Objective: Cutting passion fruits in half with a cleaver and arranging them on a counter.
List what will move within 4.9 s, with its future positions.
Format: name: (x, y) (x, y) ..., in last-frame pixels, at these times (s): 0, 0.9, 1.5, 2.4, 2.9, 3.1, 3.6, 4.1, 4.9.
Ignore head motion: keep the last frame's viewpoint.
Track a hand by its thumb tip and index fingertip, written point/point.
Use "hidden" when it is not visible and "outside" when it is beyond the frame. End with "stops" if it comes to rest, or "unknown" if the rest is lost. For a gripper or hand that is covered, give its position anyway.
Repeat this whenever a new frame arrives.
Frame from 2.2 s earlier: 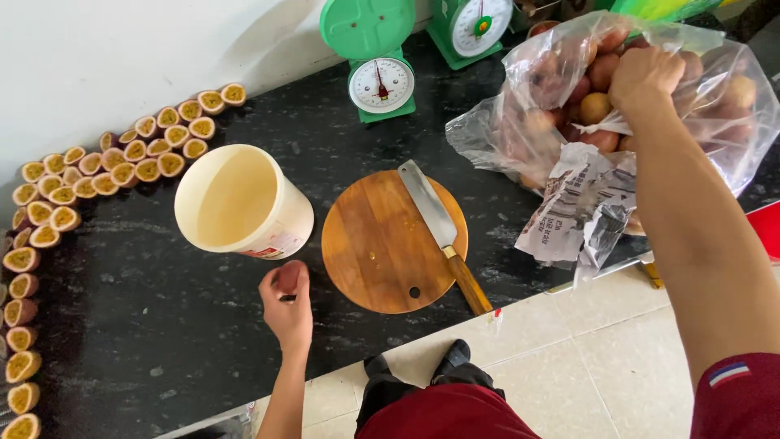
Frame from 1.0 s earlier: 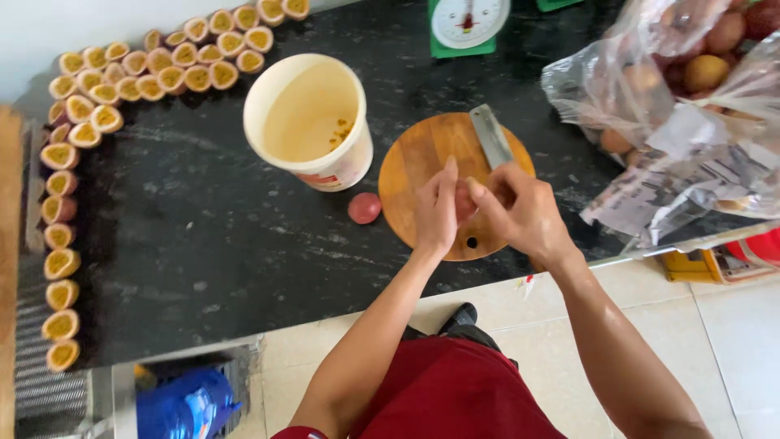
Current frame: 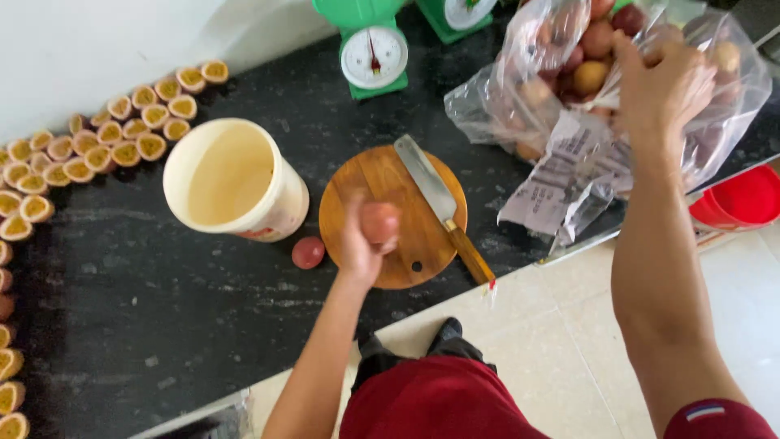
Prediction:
cleaver with wooden handle: (439, 201) (394, 232) (415, 246) (348, 229) (345, 223) (365, 261) (360, 247) (362, 250) (370, 217)
orange-red passion fruit: (379, 222) (299, 278) (342, 248) (357, 222) (356, 222) (356, 223) (354, 219) hidden hidden
passion fruit half: hidden hidden hidden hidden hidden hidden hidden (334, 229) (126, 322)
left hand: (352, 196)/(385, 209) (276, 271)/(297, 268) (320, 235)/(331, 234) (340, 213)/(341, 217) (342, 215)/(341, 218) (341, 215)/(341, 217) (339, 212)/(338, 215) (317, 218)/(312, 203) (155, 315)/(119, 315)
right hand: (617, 47)/(646, 61) (415, 270)/(421, 248) (433, 283)/(433, 270) (370, 271)/(378, 258) (366, 267)/(374, 259) (381, 296)/(387, 272) (374, 281)/(382, 264) (383, 285)/(390, 269) (398, 256)/(409, 265)

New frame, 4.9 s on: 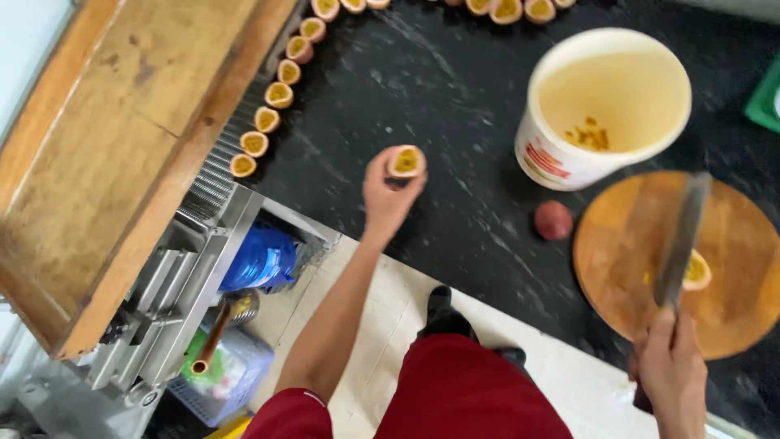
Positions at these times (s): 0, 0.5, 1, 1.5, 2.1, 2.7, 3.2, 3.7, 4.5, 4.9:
cleaver with wooden handle: (675, 262) (706, 268) (712, 285) (686, 286) (729, 331) (751, 334) (766, 335) (755, 330) (732, 296) (702, 309)
passion fruit half: (406, 162) (345, 45) (340, 21) (347, 14) stops
passion fruit half: (693, 271) (693, 271) (693, 271) (693, 271) (680, 273) (701, 271) (693, 270) (693, 277) (433, 153) (337, 50)
left hand: (423, 174)/(401, 150) (361, 50)/(339, 40) (352, 38)/(322, 11) (453, 131)/(442, 124) (637, 291)/(710, 253) (703, 299)/(714, 254) (696, 296)/(701, 251) (700, 302)/(698, 258) (446, 162)/(433, 142) (346, 57)/(325, 39)
right hand: (662, 321)/(652, 332) (677, 323)/(664, 334) (686, 331)/(670, 343) (662, 322)/(660, 321) (723, 383)/(710, 369) (742, 392)/(698, 372) (764, 403)/(731, 372) (753, 401)/(727, 373) (711, 343)/(690, 348) (696, 340)/(675, 350)

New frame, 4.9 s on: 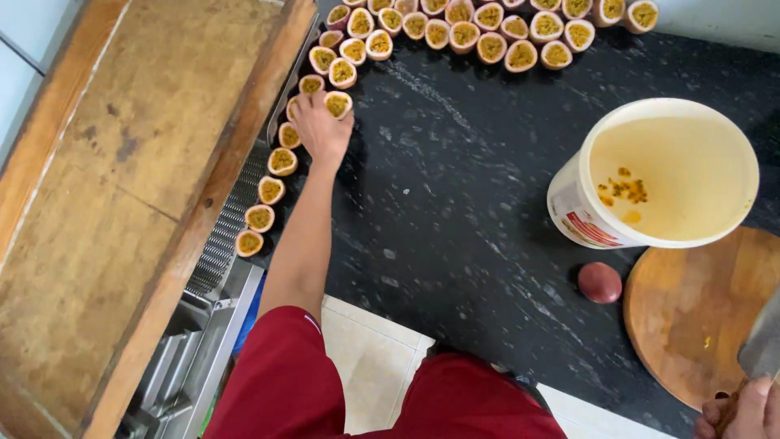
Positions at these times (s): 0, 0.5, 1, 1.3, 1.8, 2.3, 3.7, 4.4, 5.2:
cleaver with wooden handle: (763, 348) (761, 311) (734, 344) (680, 367) outside (732, 331) (682, 323) (740, 357) (767, 349)
dark red passion fruit: (600, 283) (600, 283) (595, 279) (617, 279) (688, 307) (681, 305) (690, 300) hidden hidden
passion fruit half: (338, 105) (339, 87) stops
passion fruit half: hidden hidden hidden hidden hidden hidden hidden (649, 295) (328, 132)
left hand: (348, 109)/(324, 95) (349, 118)/(318, 94) (580, 292)/(619, 263) (634, 302)/(620, 268) (705, 296)/(698, 284) (696, 292)/(681, 292) (691, 281)/(673, 283) (650, 316)/(653, 277) (347, 141)/(315, 122)
right hand: (761, 383)/(738, 393) (749, 357)/(726, 367) (723, 401)/(706, 405) (697, 420)/(678, 399) outside (717, 388)/(723, 369) (669, 369)/(674, 363) (734, 420)/(720, 399) (760, 387)/(739, 379)

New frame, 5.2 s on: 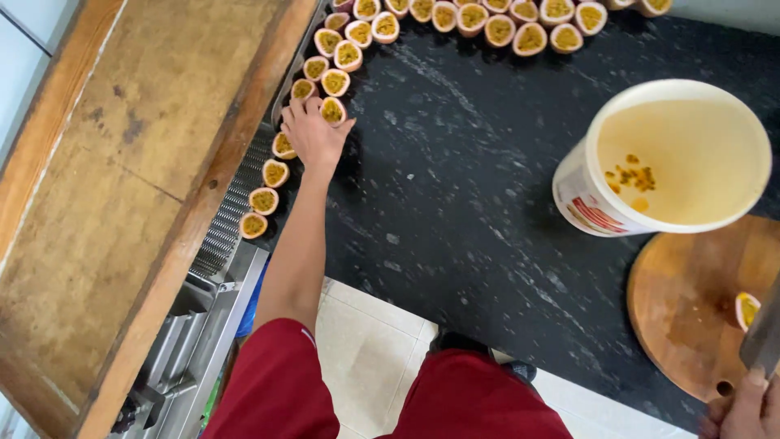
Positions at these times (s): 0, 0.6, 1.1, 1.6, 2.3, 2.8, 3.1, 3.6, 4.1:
cleaver with wooden handle: (764, 335) (758, 316) outside (764, 354) (747, 346) (759, 337) (759, 335) outside (755, 314)
passion fruit half: (331, 112) (318, 110) (329, 86) stops
passion fruit half: (747, 311) (747, 311) (747, 311) (710, 269) (675, 273) (740, 283) (737, 286) (742, 289) (412, 189)
left hand: (351, 122)/(319, 102) (339, 117)/(306, 98) (691, 305)/(694, 270) (690, 294)/(715, 250) (628, 276)/(682, 256) (701, 295)/(715, 256) (705, 300)/(713, 253) (711, 302)/(719, 257) (421, 195)/(405, 178)
right hand: (755, 373)/(735, 365) (743, 354)/(725, 358) (776, 386)/(756, 379) (760, 403)/(736, 389) (745, 401)/(723, 382) (756, 399)/(718, 375) (761, 399)/(717, 377) (765, 400)/(762, 375) (739, 363)/(719, 359)

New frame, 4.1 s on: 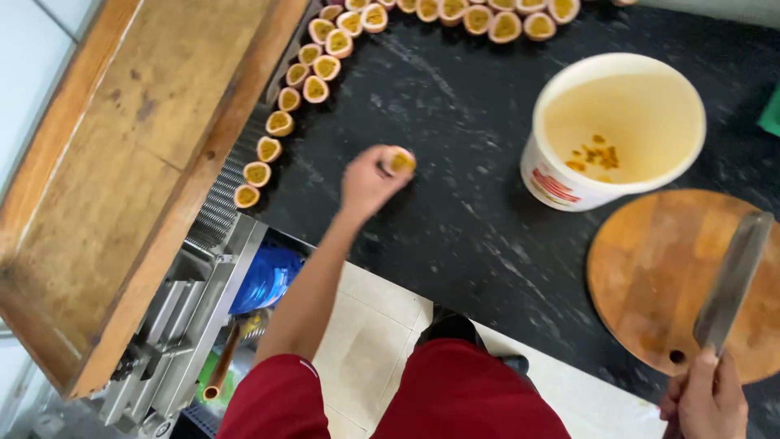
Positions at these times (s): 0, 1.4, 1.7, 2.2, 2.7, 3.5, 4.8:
cleaver with wooden handle: (725, 305) (685, 341) outside (763, 380) outside outside (669, 305)
passion fruit half: (399, 162) (309, 108) stops
left hand: (410, 171)/(396, 156) (490, 119)/(494, 107) outside outside outside outside (641, 250)/(626, 244)
right hand: (705, 351)/(688, 349) (698, 402)/(681, 398) outside/(754, 406) (774, 410)/(738, 384) (752, 409)/(723, 381) (729, 400)/(710, 386) (646, 354)/(652, 339)

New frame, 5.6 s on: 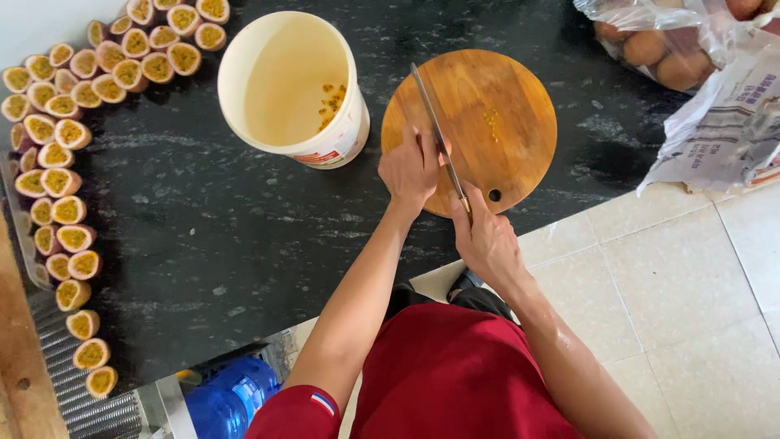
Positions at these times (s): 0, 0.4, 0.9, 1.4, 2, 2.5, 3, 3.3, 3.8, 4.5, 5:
cleaver with wooden handle: (446, 156) (445, 151) (444, 147) (453, 184) (470, 165) (496, 133) (496, 123) (503, 122) (507, 128) (515, 133) (503, 133)
passion fruit half: hidden hidden hidden hidden (408, 150) (381, 170) (137, 185) (100, 122) (90, 118) stops
passion fruit half: hidden hidden hidden hidden (474, 135) (474, 135) (474, 135) (474, 135) (474, 135) (466, 126) (285, 89)
left hand: (426, 132)/(420, 141) (423, 130)/(420, 141) (424, 129)/(418, 137) (419, 124)/(416, 136) (392, 143)/(389, 126) (402, 182)/(374, 145) (165, 180)/(132, 179) (130, 121)/(89, 119) (125, 112)/(66, 106) (475, 153)/(464, 101) (320, 104)/(279, 66)
right hand: (455, 201)/(461, 181) (456, 195)/(463, 174) (455, 202)/(454, 187) (460, 218)/(467, 195) (480, 210)/(487, 195) (507, 178)/(509, 166) (502, 167)/(504, 171) (506, 168)/(508, 178) (506, 174)/(507, 187) (523, 175)/(518, 176) (519, 174)/(519, 185)

